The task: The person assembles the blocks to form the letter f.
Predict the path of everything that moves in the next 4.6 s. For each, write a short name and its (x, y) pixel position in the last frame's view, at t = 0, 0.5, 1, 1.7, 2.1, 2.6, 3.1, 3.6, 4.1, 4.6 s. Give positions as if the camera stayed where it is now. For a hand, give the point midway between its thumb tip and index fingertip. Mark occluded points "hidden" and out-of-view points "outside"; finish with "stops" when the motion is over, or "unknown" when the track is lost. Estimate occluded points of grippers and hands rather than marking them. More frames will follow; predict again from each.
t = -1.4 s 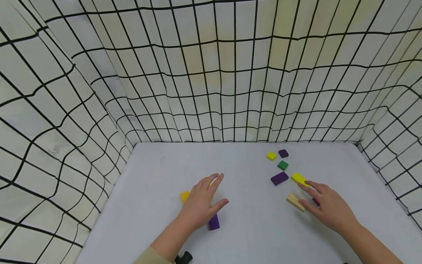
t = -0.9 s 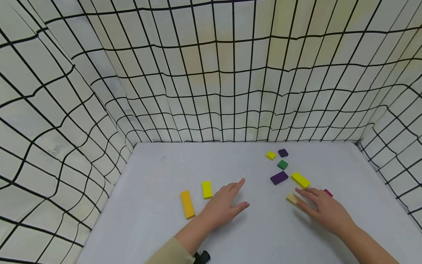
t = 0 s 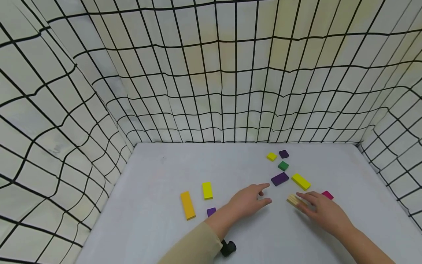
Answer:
natural wood block: (295, 201) (295, 201) (295, 201) (293, 201) (288, 202) (277, 203) (261, 202) (250, 203) (249, 203) (248, 208)
left hand: (262, 192) (276, 197) (279, 196) (280, 197) (275, 197) (264, 198) (249, 198) (238, 198) stops
right hand: (286, 201) (288, 203) (287, 203) (284, 203) (280, 203) (269, 203) (253, 203) (243, 203) (241, 204) (244, 210)

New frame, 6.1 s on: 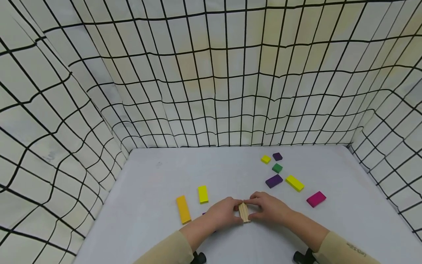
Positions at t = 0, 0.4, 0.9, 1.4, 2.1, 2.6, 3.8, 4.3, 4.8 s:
left hand: (234, 212) (234, 213) (234, 215) (232, 209) (217, 210) (199, 215) (203, 221) stops

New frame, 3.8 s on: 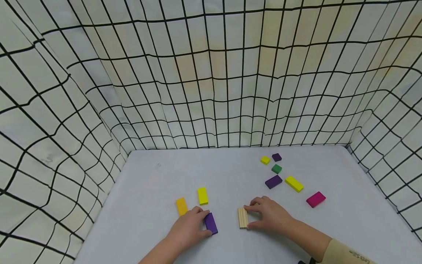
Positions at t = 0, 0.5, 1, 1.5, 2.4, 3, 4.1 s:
purple rectangular block: (210, 224) (211, 224) (213, 224) (214, 224) (225, 206) (233, 196) (238, 198)
left hand: (203, 223) (203, 223) (205, 224) (207, 221) (217, 200) (225, 191) (230, 193)

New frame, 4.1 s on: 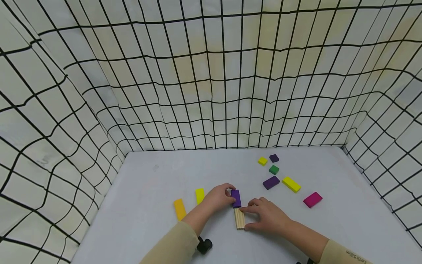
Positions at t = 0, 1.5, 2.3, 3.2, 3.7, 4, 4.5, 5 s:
left hand: (227, 194) (228, 197) (228, 199) (229, 202) (229, 201) (226, 199) (209, 195) (183, 197)

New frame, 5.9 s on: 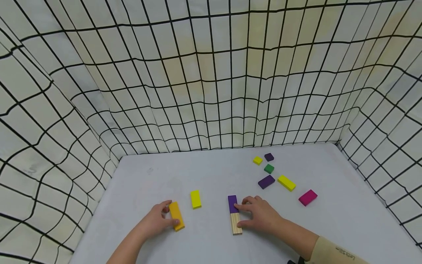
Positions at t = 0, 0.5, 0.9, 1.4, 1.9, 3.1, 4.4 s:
long orange block: (177, 216) (176, 217) (177, 216) (176, 216) (178, 215) (198, 195) (229, 180)
left hand: (169, 210) (169, 213) (169, 212) (169, 213) (170, 209) (189, 188) (219, 173)

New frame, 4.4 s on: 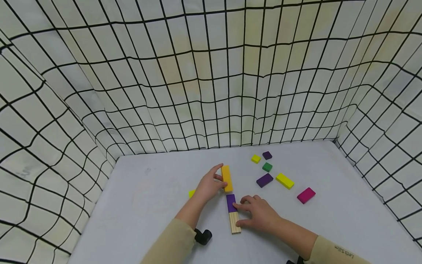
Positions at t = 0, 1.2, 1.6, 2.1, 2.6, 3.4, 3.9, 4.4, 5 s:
left hand: (217, 173) (220, 179) (219, 179) (217, 176) (213, 177) (195, 183) (187, 190) (189, 195) (189, 195)

